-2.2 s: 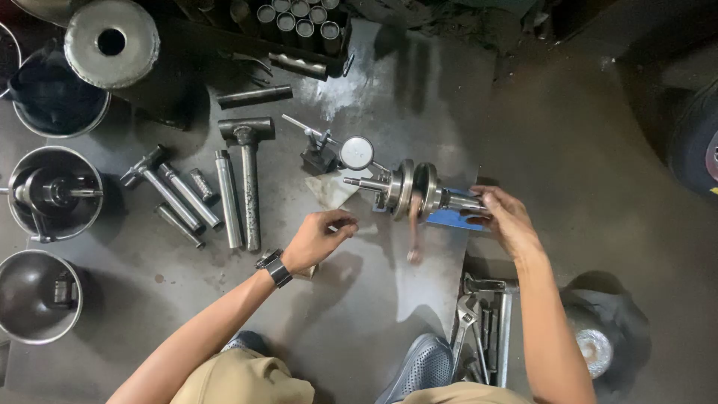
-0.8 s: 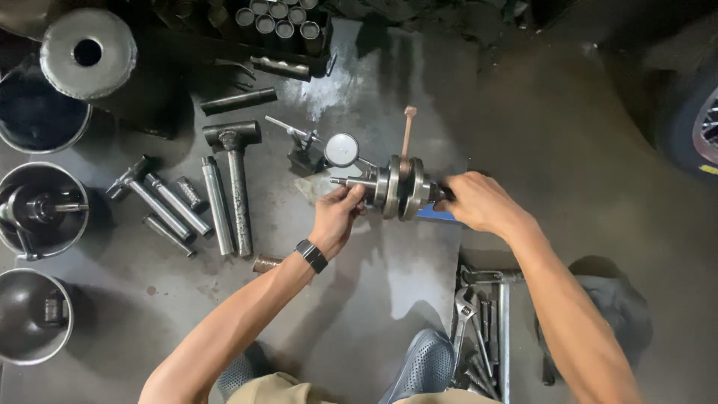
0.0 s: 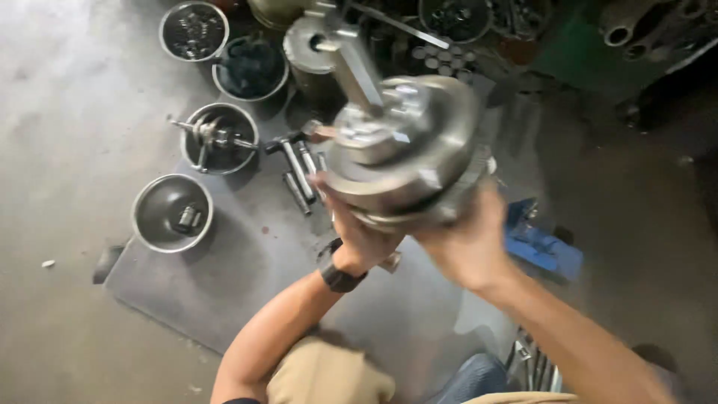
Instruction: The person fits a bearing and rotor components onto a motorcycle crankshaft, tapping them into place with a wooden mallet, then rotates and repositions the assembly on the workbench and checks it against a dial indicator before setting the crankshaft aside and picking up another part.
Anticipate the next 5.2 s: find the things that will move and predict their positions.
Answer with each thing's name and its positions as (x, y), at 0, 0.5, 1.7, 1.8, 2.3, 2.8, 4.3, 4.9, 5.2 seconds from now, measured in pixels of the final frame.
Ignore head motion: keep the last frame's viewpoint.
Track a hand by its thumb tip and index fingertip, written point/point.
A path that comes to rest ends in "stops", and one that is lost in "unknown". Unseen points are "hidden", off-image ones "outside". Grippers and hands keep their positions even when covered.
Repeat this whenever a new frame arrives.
steel crankshaft with bearings and copper-coloured connecting rod: (402, 151) (250, 208) (302, 221) (306, 221) (253, 250) (301, 177) (534, 200) (526, 205) (523, 205)
brown cylindrical mallet bar: (389, 261) (387, 251) (362, 315) (299, 265) (398, 231) (391, 206) stops
left hand: (315, 180)/(397, 152) (209, 241)/(215, 200) (245, 231)/(280, 209) (251, 231)/(285, 211) (198, 273)/(239, 238) (288, 178)/(346, 165) (503, 189)/(503, 188) (495, 196)/(494, 203) (492, 198)/(487, 211)
right hand: (400, 211)/(431, 159) (390, 272)/(399, 245) (265, 282)/(286, 241) (283, 281)/(307, 243) (387, 227)/(405, 230) (320, 234)/(330, 182) (568, 228)/(571, 210) (556, 227)/(558, 210) (553, 226)/(555, 211)

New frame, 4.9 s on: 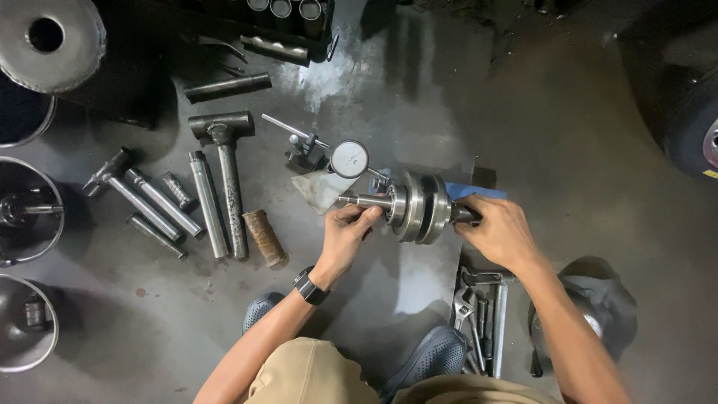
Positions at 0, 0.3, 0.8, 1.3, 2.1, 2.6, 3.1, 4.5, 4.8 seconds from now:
steel crankshaft with bearings and copper-coloured connecting rod: (418, 208) (416, 208) (410, 206) (400, 203) stops
left hand: (378, 209)/(382, 212) (375, 210)/(376, 224) (370, 207)/(372, 220) (374, 222)/(366, 194) stops
right hand: (458, 228)/(458, 202) (455, 227)/(456, 204) (451, 226)/(451, 202) (474, 201)/(465, 218) (455, 222)/(458, 211) (458, 213)/(454, 210) (458, 207)/(454, 210) (453, 223)/(458, 207) (466, 198)/(457, 208)

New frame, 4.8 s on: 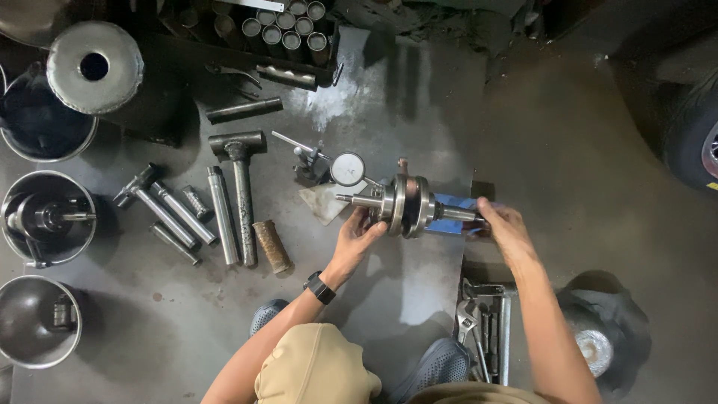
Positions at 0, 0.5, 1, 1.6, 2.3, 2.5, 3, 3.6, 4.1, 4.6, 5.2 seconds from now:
right hand: (479, 202)/(470, 212) (469, 224)/(470, 214) (481, 200)/(470, 217) (466, 225)/(470, 209) (471, 215)/(470, 216) (470, 220)/(469, 215) (482, 200)/(471, 207) (474, 210)/(469, 213) (467, 222)/(469, 208) (482, 197)/(472, 214) (471, 222)/(473, 205)

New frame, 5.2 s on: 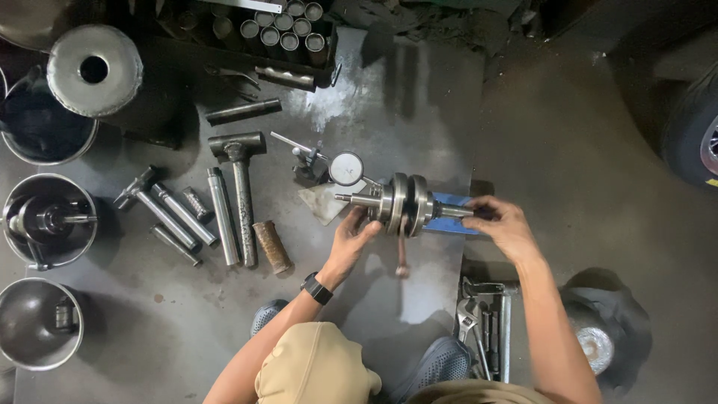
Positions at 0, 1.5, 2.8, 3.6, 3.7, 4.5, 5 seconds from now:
steel crankshaft with bearings and copper-coloured connecting rod: (406, 204) (465, 255) (176, 368) (162, 358) (185, 335) outside (422, 308)
brown cylindrical mallet bar: (273, 248) (273, 248) (276, 306) outside outside (282, 262) (282, 262)
left hand: (376, 226)/(367, 203) (406, 240)/(415, 227) outside/(132, 354) (92, 390)/(132, 341) (122, 368)/(151, 328) outside/(103, 389) outside
right hand: (465, 226)/(467, 210) (458, 286)/(460, 260) (263, 318)/(275, 293) outside outside (203, 391)/(197, 354) (401, 375)/(388, 364)

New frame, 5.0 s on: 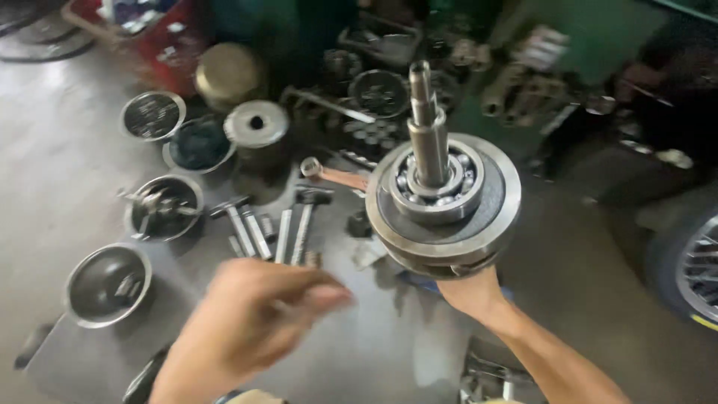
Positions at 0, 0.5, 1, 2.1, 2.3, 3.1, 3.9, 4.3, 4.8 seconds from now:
steel crankshaft with bearings and copper-coloured connecting rod: (442, 205) (501, 234) (454, 240) (444, 246) (442, 244) (433, 247) stops
left hand: (339, 300)/(340, 290) (491, 219)/(508, 183) (422, 232)/(425, 225) (413, 239)/(417, 243) (412, 238)/(416, 239) (415, 249)/(407, 243) stops
right hand: (424, 256)/(419, 238) (492, 277)/(494, 259) (482, 259)/(487, 246) (471, 260)/(473, 250) (474, 263)/(477, 244) (479, 258)/(476, 265) (477, 261)/(474, 263) (483, 255)/(477, 270) (474, 264)/(473, 262)

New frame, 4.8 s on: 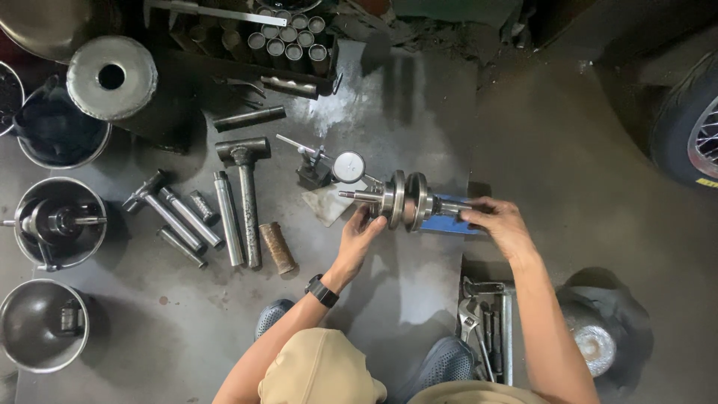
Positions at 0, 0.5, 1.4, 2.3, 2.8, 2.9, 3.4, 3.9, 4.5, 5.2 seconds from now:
steel crankshaft with bearings and copper-coloured connecting rod: (406, 202) (407, 202) (407, 202) (409, 201) (409, 200) (410, 201) (411, 202) (435, 241) (112, 241) (126, 302)
brown cylindrical mallet bar: (278, 248) (278, 248) (278, 248) (278, 248) (278, 248) (278, 248) (278, 248) (278, 248) (278, 248) (294, 254)
left hand: (382, 220)/(374, 201) (382, 221)/(371, 202) (382, 222)/(374, 202) (382, 221)/(374, 201) (381, 219)/(372, 201) (383, 219)/(375, 201) (374, 210)/(372, 200) (382, 219)/(384, 210) (16, 309)/(131, 197) (46, 338)/(96, 286)
right hand: (464, 214)/(462, 207) (472, 198)/(465, 214) (476, 198)/(465, 210) (461, 221)/(464, 201) (468, 203)/(465, 210) (469, 204)/(463, 208) (461, 217)/(469, 186) (463, 284)/(468, 225) (120, 337)/(124, 242) (283, 264)/(287, 268)

